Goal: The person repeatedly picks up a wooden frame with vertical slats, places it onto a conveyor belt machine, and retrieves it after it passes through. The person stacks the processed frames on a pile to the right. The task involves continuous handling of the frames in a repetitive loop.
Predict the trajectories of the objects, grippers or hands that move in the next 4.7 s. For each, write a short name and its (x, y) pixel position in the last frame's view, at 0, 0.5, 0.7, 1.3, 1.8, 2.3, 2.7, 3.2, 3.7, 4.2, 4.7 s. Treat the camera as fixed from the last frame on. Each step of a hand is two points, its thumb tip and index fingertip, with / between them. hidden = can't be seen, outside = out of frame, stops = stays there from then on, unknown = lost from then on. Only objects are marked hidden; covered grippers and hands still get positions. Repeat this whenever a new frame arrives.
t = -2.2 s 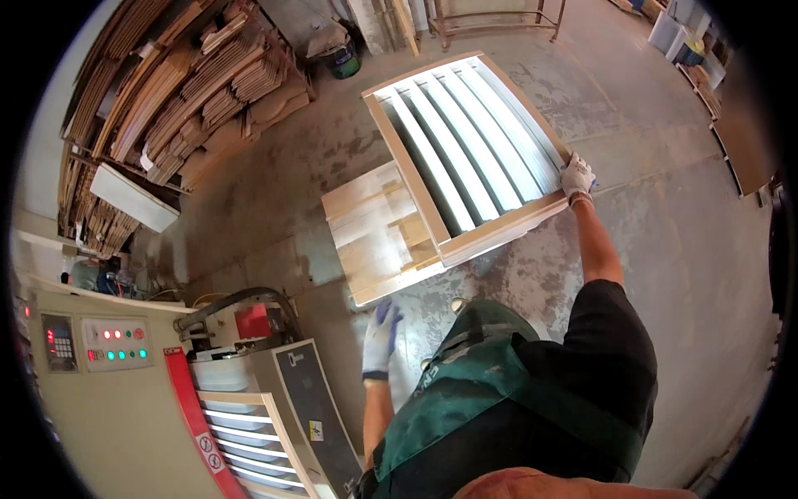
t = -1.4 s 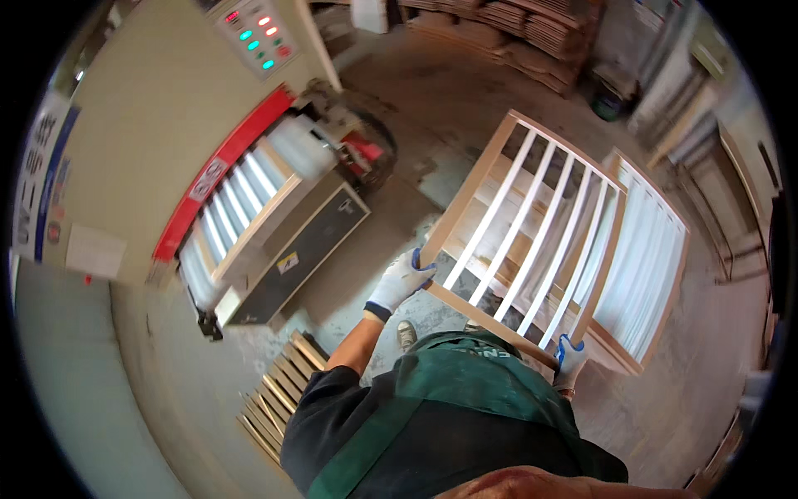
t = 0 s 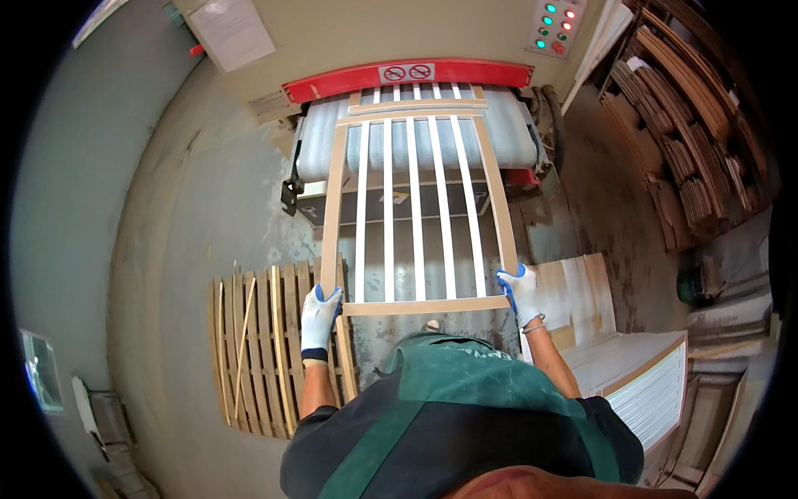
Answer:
wooden frame with white slats: (416, 206) (423, 184) (417, 176) (405, 143) (420, 103) stops
wooden frame with white slats: (646, 397) (646, 397) (646, 397) (646, 397) (633, 392) (630, 377) (605, 341) (516, 233) (433, 225) (420, 205) (431, 184)
left hand: (340, 291)/(334, 294) (348, 257)/(343, 264) (343, 247)/(336, 253) (325, 196)/(316, 197) (533, 289)/(531, 290) (590, 328)/(585, 313) (551, 304)/(543, 291) (416, 291)/(408, 291) (351, 308)/(346, 308) (344, 275)/(341, 287) (353, 244)/(350, 251)
right hand: (500, 273)/(503, 273) (507, 248)/(508, 247) (517, 259)/(514, 258) (566, 356)/(567, 353) (583, 468)/(588, 478) (556, 444)/(557, 451) (550, 425)/(549, 427) (558, 334)/(562, 332) (515, 297)/(523, 290) (503, 267)/(510, 264) (532, 288)/(533, 283)

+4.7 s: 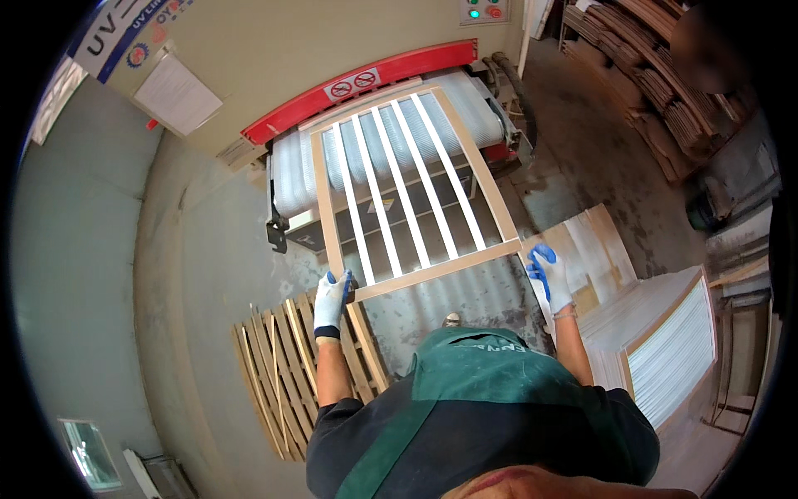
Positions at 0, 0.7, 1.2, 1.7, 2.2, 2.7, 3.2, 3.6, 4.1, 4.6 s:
wooden frame with white slats: (404, 187) (349, 147) (360, 111) (360, 111) (360, 111) (360, 111) (360, 111) (360, 111) (360, 111) hidden
wooden frame with white slats: (671, 349) (683, 318) (674, 309) (674, 335) (643, 279) (543, 207) (410, 238) (382, 229) (381, 203) (380, 178)
left hand: (348, 273)/(348, 281) (310, 215)/(304, 217) (555, 260)/(556, 259) (628, 259)/(621, 254) (607, 243)/(602, 239) (432, 241)/(424, 246) (354, 321)/(348, 324) (335, 312)/(332, 318) (333, 284)/(330, 280) (318, 246)/(314, 252)
right hand: (533, 254)/(533, 248) (619, 333)/(620, 335) (644, 392)/(652, 396) (630, 366)/(629, 367) (593, 333)/(591, 339) (565, 310)/(574, 304) (511, 278)/(514, 271) (484, 260)/(488, 258) (482, 239)/(485, 238) (482, 240)/(483, 234)

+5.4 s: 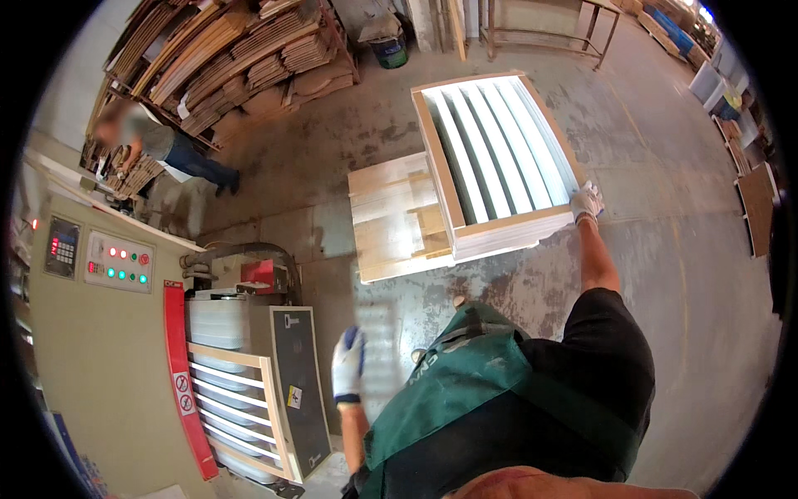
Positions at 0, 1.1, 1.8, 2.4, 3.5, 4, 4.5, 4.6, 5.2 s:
wooden frame with white slats: (496, 150) (454, 224) (310, 377) (304, 411) (262, 395) (238, 398) (221, 401) stops
wooden frame with white slats: hidden (513, 148) (513, 148) (513, 148) (513, 148) (499, 156) (494, 165) (498, 166) (459, 218)
left hand: (359, 336)/(357, 330) (399, 308)/(391, 309) (388, 453)/(390, 452) (383, 472)/(389, 473) (317, 463)/(323, 464) (279, 454)/(276, 455) (420, 282)/(414, 269) (436, 252)/(427, 247) (402, 288)/(391, 290)
right hand: (574, 192)/(587, 184) (541, 270)/(546, 268) (395, 304)/(385, 288) (360, 343)/(358, 330) (419, 307)/(421, 302) (540, 204)/(552, 194) (573, 192)/(582, 180) (580, 199)/(586, 189) (536, 275)/(539, 275)

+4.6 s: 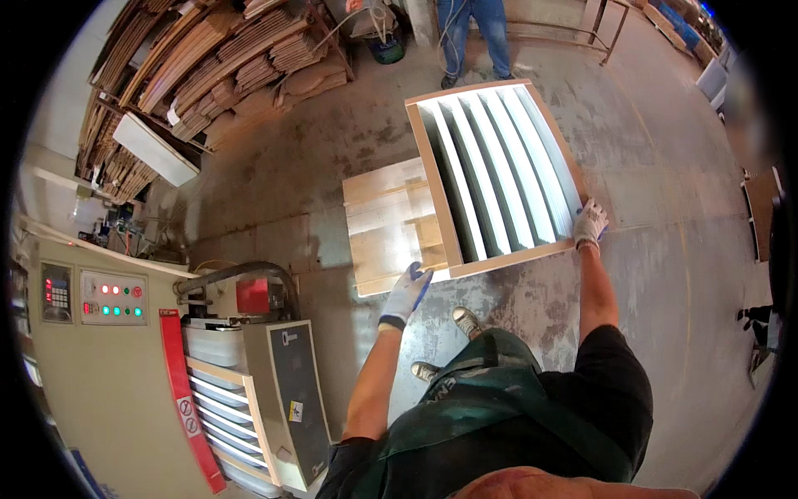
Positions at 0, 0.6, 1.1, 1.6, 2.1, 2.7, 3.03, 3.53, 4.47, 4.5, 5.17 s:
wooden frame with white slats: (496, 173) (452, 237) (322, 337) (321, 441) (303, 435) (283, 433) (275, 427) (262, 427) hidden hidden (216, 425)
wooden frame with white slats: hidden (507, 189) (507, 189) (507, 189) (507, 189) (507, 189) (507, 189) (507, 189) (501, 162) (502, 164) (401, 250)
left hand: (429, 274)/(419, 266) (393, 314)/(382, 314) (365, 438)/(360, 440) (394, 496)/(399, 498) (371, 490)/(378, 490) (355, 484)/(354, 484) (340, 482)/(339, 481) (299, 482)/(297, 487) (436, 243)/(429, 235) (434, 237)/(429, 233) (353, 335)/(348, 338)
right hand: (583, 212)/(591, 200) (534, 294)/(538, 293) (434, 295)/(434, 289) (376, 370)/(373, 365) (344, 374)/(345, 370) (326, 376)/(326, 372) (377, 350)/(378, 349) (450, 286)/(448, 282) (561, 226)/(575, 218) (559, 227)/(574, 220) (495, 298)/(501, 296)

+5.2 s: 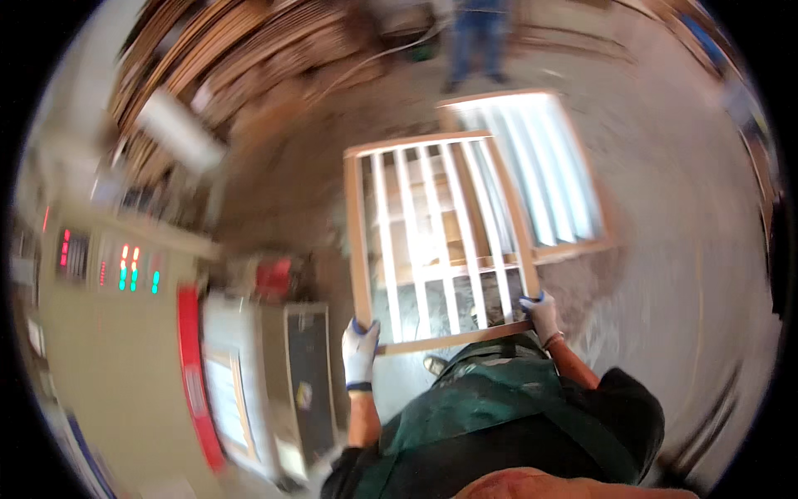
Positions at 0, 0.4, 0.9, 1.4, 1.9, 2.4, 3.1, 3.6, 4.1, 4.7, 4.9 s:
wooden frame with white slats: (436, 240) (323, 362) (303, 428) (285, 421) (278, 404) (252, 403) (229, 394) stops
wooden frame with white slats: (534, 172) (534, 172) (534, 172) (534, 172) (534, 172) (534, 172) (528, 178) (468, 242) (332, 352) (323, 434) (322, 429)
left hand: (378, 323)/(372, 326) (370, 433)/(371, 435) (371, 475)/(376, 477) (344, 474)/(354, 479) (326, 466)/(334, 471) (286, 462)/(285, 463) (463, 257)/(450, 251) (404, 312)/(393, 313) (370, 437)/(369, 439) (396, 491)/(398, 493) (392, 487)/(395, 490)
right hand: (520, 299)/(526, 297) (446, 300)/(447, 295) (375, 349)/(375, 335) (344, 357)/(349, 345) (387, 333)/(383, 314) (518, 267)/(525, 259) (598, 247)/(611, 235) (543, 305)/(544, 305) (451, 307)/(451, 301) (392, 371)/(391, 363) (388, 368)/(389, 362)

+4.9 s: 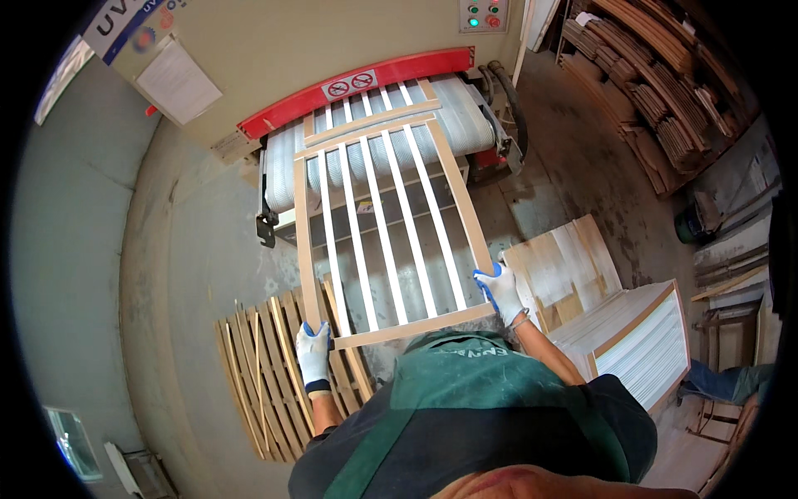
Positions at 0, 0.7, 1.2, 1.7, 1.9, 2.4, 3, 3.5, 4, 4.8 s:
wooden frame with white slats: (388, 227) (381, 200) (381, 178) (334, 139) (362, 122) (348, 108) stops
wooden frame with white slats: (643, 349) (643, 349) (643, 349) (643, 349) (646, 350) (638, 335) (614, 317) (544, 231) (413, 222) (390, 187)
left hand: (326, 323)/(319, 327) (329, 294)/(320, 291) (317, 254)/(314, 262) (292, 201)/(289, 201) (362, 174)/(360, 170) (564, 306)/(563, 297) (530, 277)/(523, 265) (426, 279)/(416, 278) (349, 324)/(348, 326) (328, 279)/(328, 288)
right hand: (475, 274)/(479, 273) (474, 235)/(474, 235) (509, 275)/(506, 274) (564, 346)/(560, 348) (595, 394)/(598, 399) (599, 409)/(614, 421) (539, 392)/(539, 396) (561, 328)/(564, 326) (501, 266)/(508, 261) (482, 232)/(485, 229)

